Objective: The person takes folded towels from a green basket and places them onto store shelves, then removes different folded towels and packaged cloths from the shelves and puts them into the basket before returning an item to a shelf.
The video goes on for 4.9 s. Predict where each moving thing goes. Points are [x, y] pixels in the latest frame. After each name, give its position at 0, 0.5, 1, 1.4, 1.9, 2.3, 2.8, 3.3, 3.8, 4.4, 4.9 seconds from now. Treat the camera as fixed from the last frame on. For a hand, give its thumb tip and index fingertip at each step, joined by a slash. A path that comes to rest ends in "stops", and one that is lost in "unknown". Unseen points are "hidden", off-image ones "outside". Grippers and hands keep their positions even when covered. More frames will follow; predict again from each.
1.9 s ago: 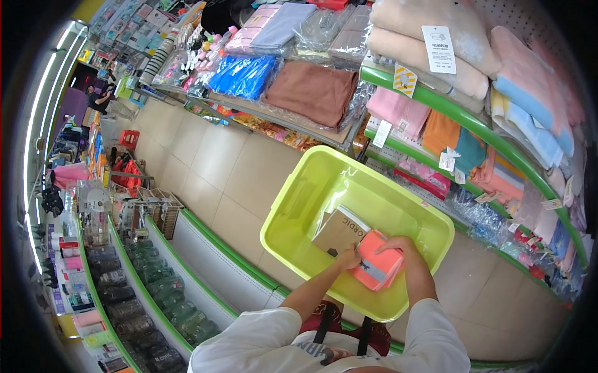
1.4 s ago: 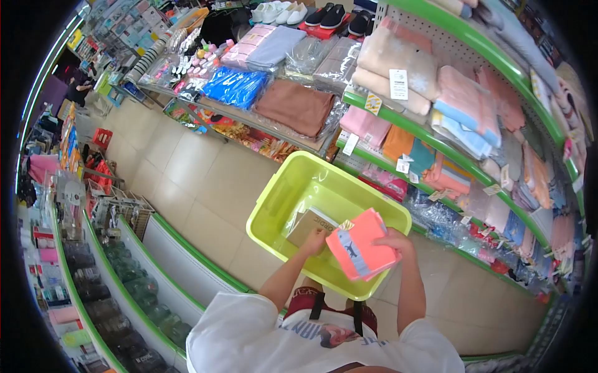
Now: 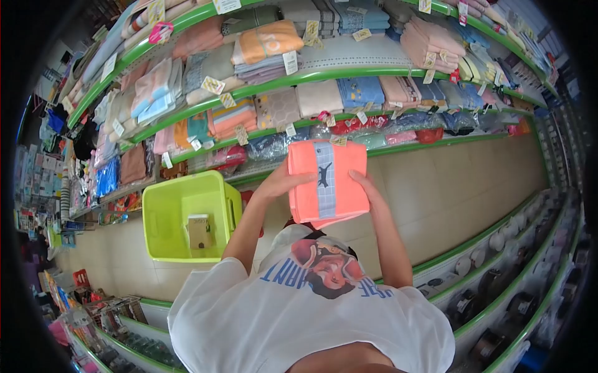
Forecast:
coral towel stack with grey band: [327, 182] [358, 75] [372, 62] [370, 47] [343, 39] [346, 34] [333, 52] stops
left hand: [312, 175]/[306, 154] [337, 59]/[338, 61] [361, 42]/[358, 52] [349, 29]/[350, 37] [329, 37]/[321, 39] [336, 41]/[331, 43] [313, 125]/[323, 144] [321, 281]/[332, 281] [234, 270]/[223, 269] [190, 231]/[185, 231] [187, 228]/[182, 233]
right hand: [351, 172]/[348, 166] [400, 42]/[376, 52] [393, 36]/[365, 48] [379, 21]/[364, 33] [356, 15]/[343, 24] [361, 26]/[351, 26] [362, 24]/[363, 27] [306, 185]/[317, 188] [216, 218]/[216, 241] [184, 216]/[189, 225] [191, 228]/[198, 228]

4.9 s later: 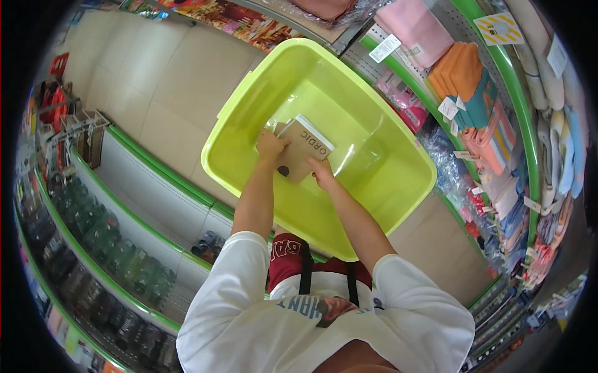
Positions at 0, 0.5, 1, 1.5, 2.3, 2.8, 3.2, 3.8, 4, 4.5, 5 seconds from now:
tan NORDIC towel: [301, 150] [352, 196] [421, 295] [465, 311] [540, 254] [542, 262] [543, 278] [541, 265] [548, 269] [544, 256] [542, 257]
left hand: [290, 139]/[267, 131] [344, 195]/[338, 182] [428, 303]/[426, 283] [470, 322]/[485, 304] [547, 290]/[556, 285] [534, 277]/[541, 277] [544, 283]/[547, 285] [539, 275]/[543, 273] [551, 278]/[555, 278] [539, 265]/[543, 263] [535, 268]/[539, 266]
right hand: [306, 156]/[309, 155] [373, 215]/[369, 202] [435, 316]/[435, 302] [463, 328]/[468, 317] [540, 267]/[547, 268] [540, 270]/[545, 268] [530, 296]/[537, 292] [539, 277]/[544, 274] [548, 277]/[554, 276] [537, 272]/[538, 270] [529, 276]/[537, 273]

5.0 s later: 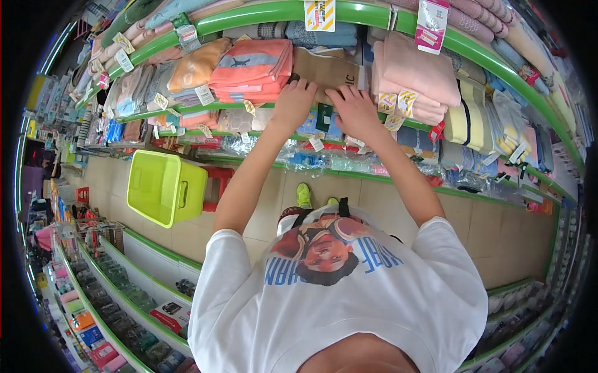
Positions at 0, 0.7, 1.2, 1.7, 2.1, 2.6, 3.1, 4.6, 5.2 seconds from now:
lime green plastic basket: [165, 188] [165, 188] [165, 188] [165, 188] [165, 188] [159, 184] [170, 187] [274, 215] [305, 213]
red plastic stool: [216, 188] [216, 188] [216, 188] [216, 188] hidden hidden hidden [269, 238] hidden
left hand: [307, 97]/[313, 86] [304, 139]/[304, 122] [239, 271]/[242, 270] [220, 280]/[227, 284] [155, 247]/[159, 251] [125, 178]/[125, 178] [140, 181]/[141, 180] [229, 209]/[233, 200] [248, 206]/[252, 197]
right hand: [341, 114]/[332, 93] [345, 107]/[340, 85] [242, 202]/[249, 202] [209, 212]/[218, 214] [186, 190]/[187, 197] [179, 203]/[183, 207] [190, 222]/[195, 227] [225, 300]/[226, 297] [267, 313]/[266, 310]

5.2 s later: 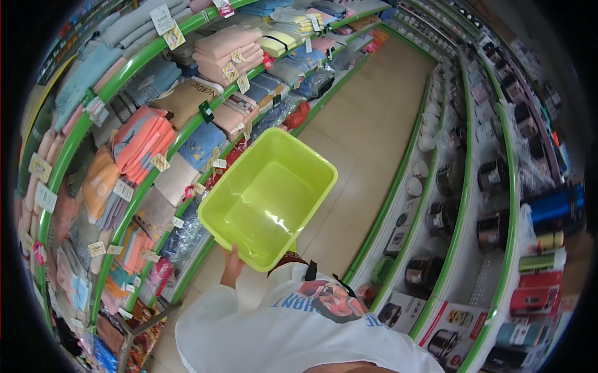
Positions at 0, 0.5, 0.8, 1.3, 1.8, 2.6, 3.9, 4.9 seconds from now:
lime green plastic basket: [268, 198] [270, 194] [269, 196] [277, 172] stops
pale pink towel stack: [229, 53] [229, 53] [229, 53] [229, 53] [229, 53] [229, 53] [230, 55] [231, 75]
left hand: [236, 245]/[230, 241] [238, 248]/[231, 248] [246, 243]/[232, 245] [368, 145]/[367, 144] [333, 110]/[333, 113] [317, 104]/[313, 106] [237, 31]/[230, 50] [246, 62]/[237, 69]
right hand: [355, 290]/[353, 291] [362, 213]/[360, 216] [376, 205]/[374, 206] [392, 173]/[389, 176] [388, 124]/[387, 126] [310, 61]/[311, 67] [293, 77]/[295, 82] [269, 63]/[255, 69]

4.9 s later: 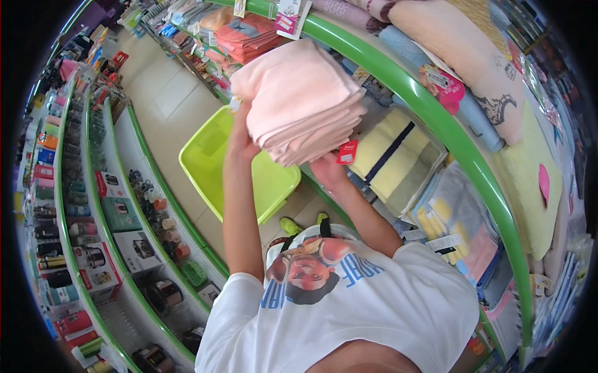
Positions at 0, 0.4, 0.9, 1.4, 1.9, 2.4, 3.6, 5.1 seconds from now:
pale pink towel stack: [299, 101] [252, 139] [270, 182] [288, 224] [286, 225] [281, 219] [257, 188] [246, 202]
left hand: [247, 98]/[265, 94] [225, 160]/[221, 150] [193, 239]/[198, 217] [234, 231]/[240, 217] [243, 236]/[248, 222] [237, 237]/[247, 225] [232, 186]/[243, 185] [241, 145]/[243, 143]
right hand: [319, 148]/[313, 131] [304, 156]/[282, 143] unknown

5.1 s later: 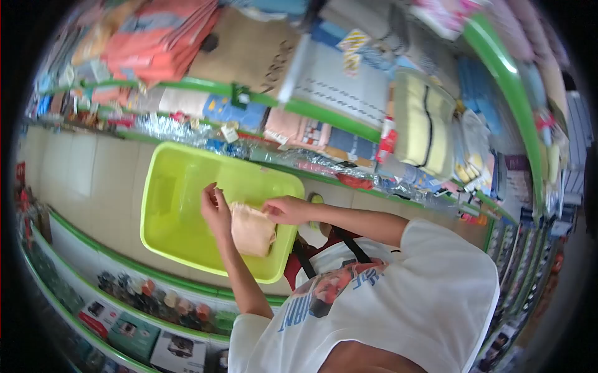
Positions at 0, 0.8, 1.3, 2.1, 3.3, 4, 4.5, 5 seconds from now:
yellow towel stack with navy stripe: [423, 124] [432, 132] [365, 234] [224, 235] [212, 218] stops
grey and yellow towel stack: [473, 149] [473, 149] [473, 149] [473, 149] [473, 149] [473, 156] [472, 160] [451, 177]
left hand: [220, 191]/[219, 185] [452, 121]/[428, 108] [377, 257]/[350, 237] [199, 258]/[190, 255] [272, 277]/[265, 270] [484, 143]/[458, 134] [479, 153]/[467, 147] [444, 172]/[424, 159]
right hand: [271, 218]/[267, 210] [410, 211]/[406, 208] [401, 195]/[378, 200] [236, 229]/[231, 220] [302, 240]/[299, 249] [445, 209]/[433, 209] [463, 199]/[459, 193] [473, 188]/[461, 183]

